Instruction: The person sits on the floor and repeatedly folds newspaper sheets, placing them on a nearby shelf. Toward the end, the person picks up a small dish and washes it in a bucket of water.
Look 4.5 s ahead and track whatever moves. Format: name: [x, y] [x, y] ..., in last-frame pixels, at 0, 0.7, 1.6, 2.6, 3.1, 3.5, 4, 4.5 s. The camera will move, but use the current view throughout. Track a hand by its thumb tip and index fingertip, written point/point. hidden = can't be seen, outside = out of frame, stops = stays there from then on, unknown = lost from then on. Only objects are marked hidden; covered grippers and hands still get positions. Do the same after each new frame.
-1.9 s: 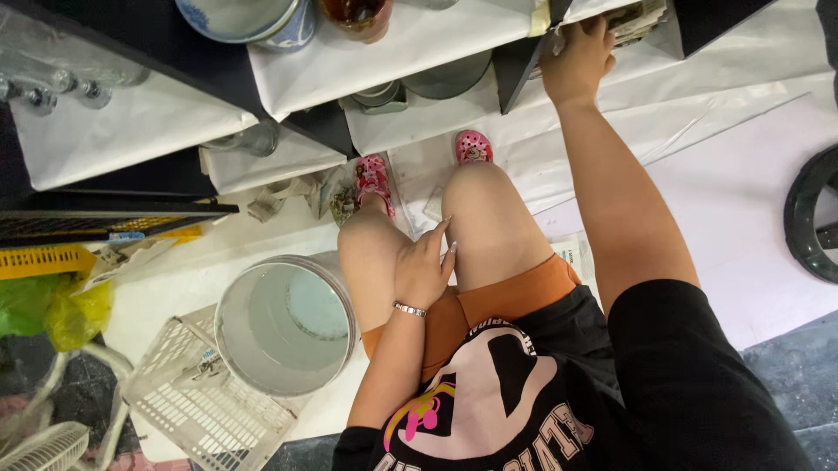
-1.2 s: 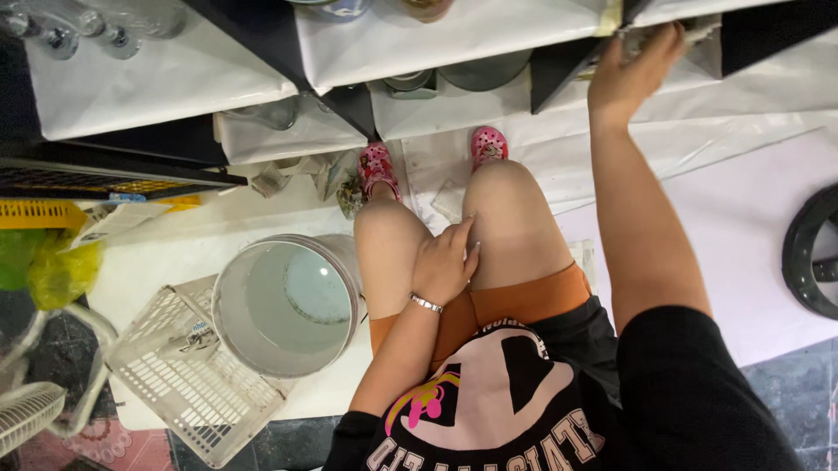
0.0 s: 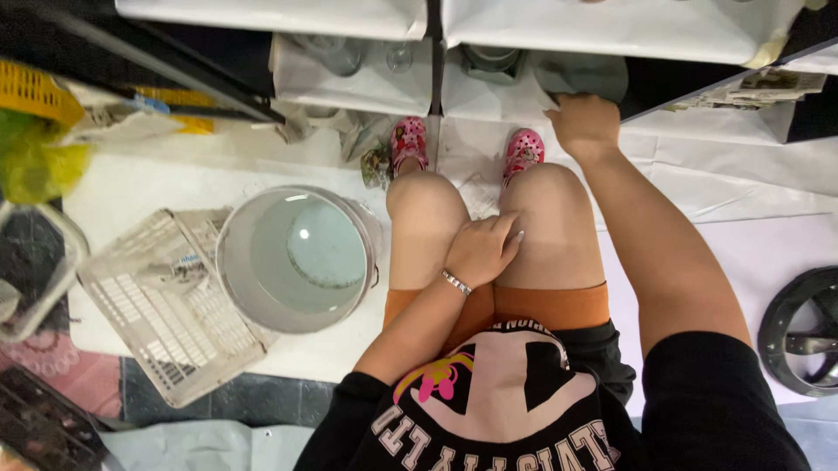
white ceramic bowl: [579, 76] [322, 250] [324, 241] [349, 224] [343, 247] [338, 249] [318, 256] [349, 277]
left hand: [519, 237]/[516, 213] [276, 279]/[232, 290] [308, 306]/[272, 309] [320, 306]/[273, 309] [323, 307]/[276, 310] [324, 304]/[276, 308] [322, 314]/[311, 320] [322, 315]/[308, 316]
right hand: [546, 113]/[560, 108] [409, 277]/[402, 258] [377, 257]/[373, 253] [383, 242]/[385, 236] [396, 252]/[395, 253] [365, 245]/[367, 242] [362, 237]/[359, 235] [392, 267]/[391, 262]

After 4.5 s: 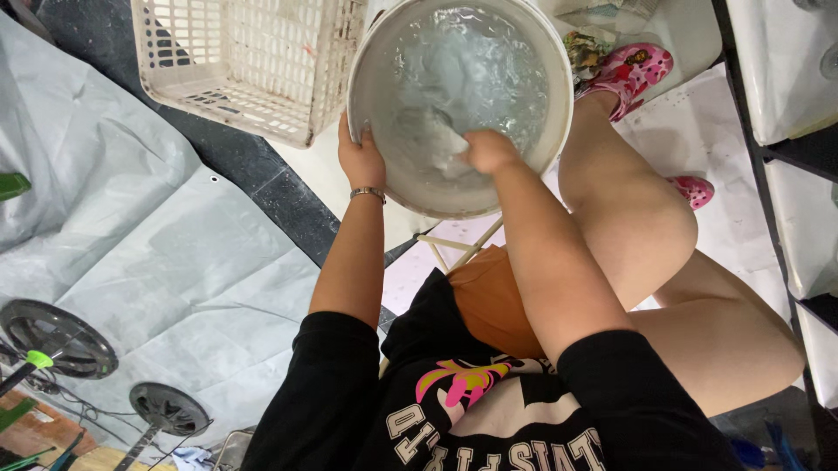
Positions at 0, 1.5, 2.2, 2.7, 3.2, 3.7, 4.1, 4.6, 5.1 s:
white ceramic bowl: [436, 137] [449, 105] [491, 112] [468, 105] [472, 94] [451, 142] [481, 106] [471, 108] [479, 107]
right hand: [461, 156]/[463, 145] [468, 115]/[465, 103] [490, 143]/[491, 141] [477, 106]/[480, 96] [518, 79]/[505, 72] [474, 157]/[473, 150] [484, 150]/[488, 151] [482, 109]/[480, 103] [503, 92]/[500, 93]

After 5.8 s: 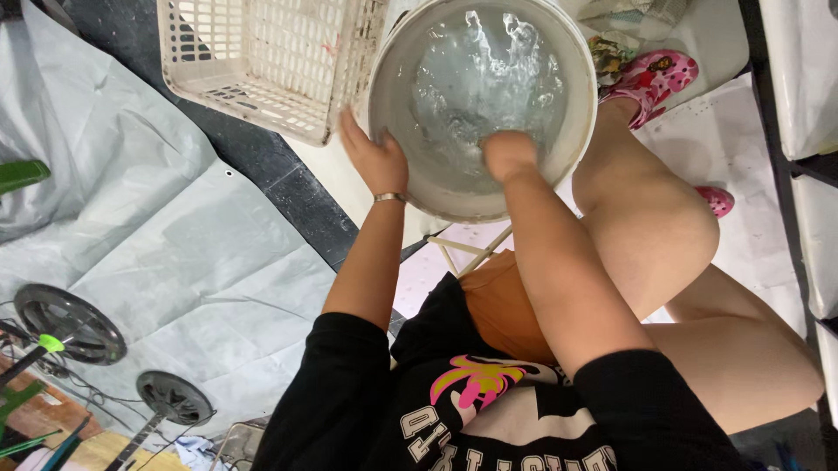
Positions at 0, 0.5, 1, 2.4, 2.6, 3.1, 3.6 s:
white ceramic bowl: [469, 137] [478, 122] [505, 109] [490, 121] [495, 99] [486, 104] [484, 134]
left hand: [390, 129]/[363, 100] [466, 101]/[452, 113] [481, 127]/[462, 122] [455, 102]/[478, 81] [455, 89]/[477, 62] [446, 152]/[427, 105] [439, 167]/[440, 128]
right hand: [489, 149]/[493, 148] [491, 150]/[498, 140] [499, 166]/[501, 164] [509, 141]/[533, 100] [513, 120]/[527, 109] [526, 118]/[532, 105] [529, 133]/[529, 131]

